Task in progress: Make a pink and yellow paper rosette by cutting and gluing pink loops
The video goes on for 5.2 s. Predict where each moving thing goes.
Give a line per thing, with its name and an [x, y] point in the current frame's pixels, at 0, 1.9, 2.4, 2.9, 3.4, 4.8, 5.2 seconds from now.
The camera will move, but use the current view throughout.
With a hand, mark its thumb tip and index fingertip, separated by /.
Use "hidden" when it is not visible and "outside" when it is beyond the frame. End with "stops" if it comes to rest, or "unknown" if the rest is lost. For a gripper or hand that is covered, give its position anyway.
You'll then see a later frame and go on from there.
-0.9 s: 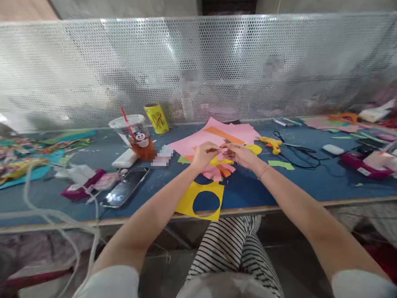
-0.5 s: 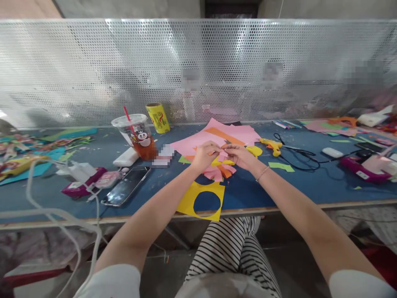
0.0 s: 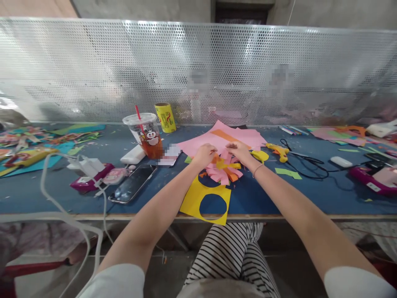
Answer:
pink and yellow paper rosette: [223, 167] [223, 168] [223, 168] [221, 166] [223, 150] [221, 134] [220, 133]
left hand: [212, 153]/[217, 152] [212, 160]/[221, 161] [212, 161]/[220, 164] [206, 160]/[215, 160] [214, 158]/[213, 158] [219, 144]/[217, 143] [217, 142]/[215, 141]
right hand: [227, 150]/[226, 147] [232, 159]/[223, 160] [226, 165]/[222, 166] [231, 164]/[222, 161] [238, 155]/[233, 153] [234, 147]/[234, 144] [239, 142]/[243, 134]

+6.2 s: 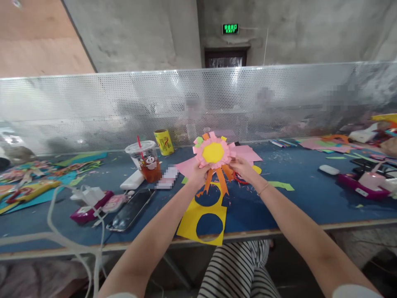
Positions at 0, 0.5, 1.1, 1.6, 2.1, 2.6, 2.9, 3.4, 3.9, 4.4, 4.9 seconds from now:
pink and yellow paper rosette: [213, 153] [214, 155] [213, 154] [214, 156] [216, 156] [222, 173] [218, 174] [215, 172] [214, 172] [217, 176] [216, 180]
left hand: [213, 164]/[210, 161] [216, 167]/[212, 160] [215, 167]/[210, 159] [215, 167]/[210, 160] [215, 169]/[215, 162] [217, 176]/[218, 176] [215, 178]/[214, 179] [212, 179]/[211, 179] [210, 178]/[207, 176] [211, 182]/[207, 183] [211, 170]/[211, 170]
right hand: [229, 164]/[226, 157] [227, 165]/[227, 160] [234, 160]/[236, 160] [240, 157]/[242, 159] [246, 152]/[248, 154] [244, 154]/[245, 156] [245, 154]/[247, 155] [238, 166]/[239, 163] [238, 173]/[237, 173] [257, 155]/[255, 154] [231, 166]/[231, 167]

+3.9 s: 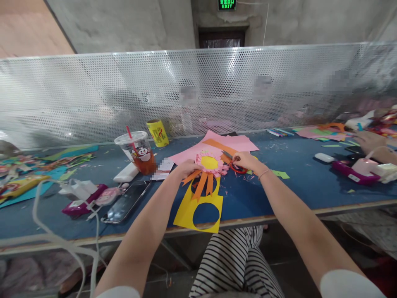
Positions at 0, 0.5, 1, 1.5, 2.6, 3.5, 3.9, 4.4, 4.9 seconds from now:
pink and yellow paper rosette: [209, 163] [212, 167] stops
left hand: [206, 169]/[203, 168] [207, 173]/[203, 174] [206, 161]/[207, 161] [214, 163]/[215, 161] [211, 159]/[212, 160] [215, 159]/[214, 160] [214, 159]/[214, 160] [218, 164]/[220, 164] [195, 160]/[192, 154]
right hand: [235, 163]/[233, 163] [254, 145]/[251, 144] [227, 157]/[228, 157] [218, 163]/[214, 161] [223, 156]/[220, 156] [222, 157]/[216, 155] [220, 158]/[219, 155] [218, 165]/[217, 162] [225, 176]/[223, 179]

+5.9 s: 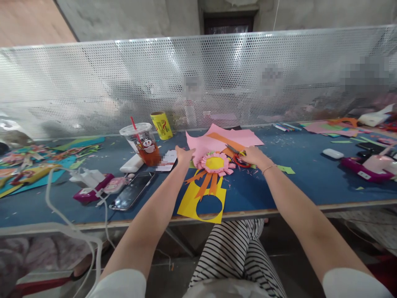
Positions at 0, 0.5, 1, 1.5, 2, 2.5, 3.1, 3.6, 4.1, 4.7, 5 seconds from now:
large pink paper sheet: [202, 145] [203, 142] [192, 122] [190, 121] [201, 119] [193, 115] [193, 113] [199, 120] [194, 113] stops
red and yellow scissors: [239, 157] [239, 157] [239, 157] [238, 156] [246, 146] [246, 143] [242, 143] stops
left hand: [195, 149]/[179, 144] [197, 154]/[197, 154] [187, 141]/[187, 138] [187, 140]/[187, 137] [194, 142]/[193, 139] [187, 140]/[186, 136] stops
right hand: [240, 156]/[244, 154] [241, 160]/[244, 161] [256, 142]/[260, 133] [240, 161]/[242, 157] [239, 147]/[243, 149] [241, 141]/[243, 144] [236, 144]/[240, 148] stops

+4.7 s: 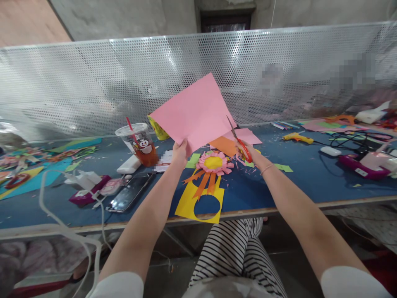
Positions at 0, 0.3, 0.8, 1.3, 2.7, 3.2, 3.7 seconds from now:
large pink paper sheet: [195, 113] [194, 113] [194, 112] [193, 112] [199, 118] [197, 119] [202, 121]

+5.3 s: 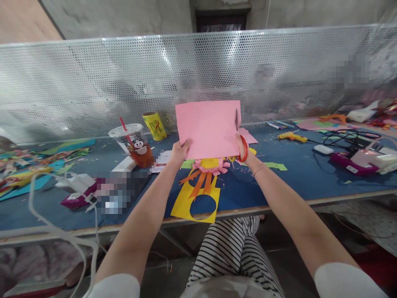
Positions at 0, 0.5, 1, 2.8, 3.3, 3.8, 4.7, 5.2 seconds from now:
large pink paper sheet: [208, 129] [210, 132] [212, 136] [214, 139] [210, 138] [193, 145] [194, 145] [190, 146]
red and yellow scissors: [239, 137] [239, 136] [242, 135] [247, 138] [246, 136] [247, 142] [233, 147] [229, 140]
narrow pink paper strip: hidden hidden hidden hidden hidden [233, 157] [233, 157] [218, 151]
right hand: [235, 134]/[226, 137] [236, 133]/[229, 135] [239, 132]/[229, 136] [247, 129]/[231, 139] [247, 129]/[242, 143] [239, 149]/[244, 144] [238, 151]/[240, 146] [223, 151]/[225, 145]

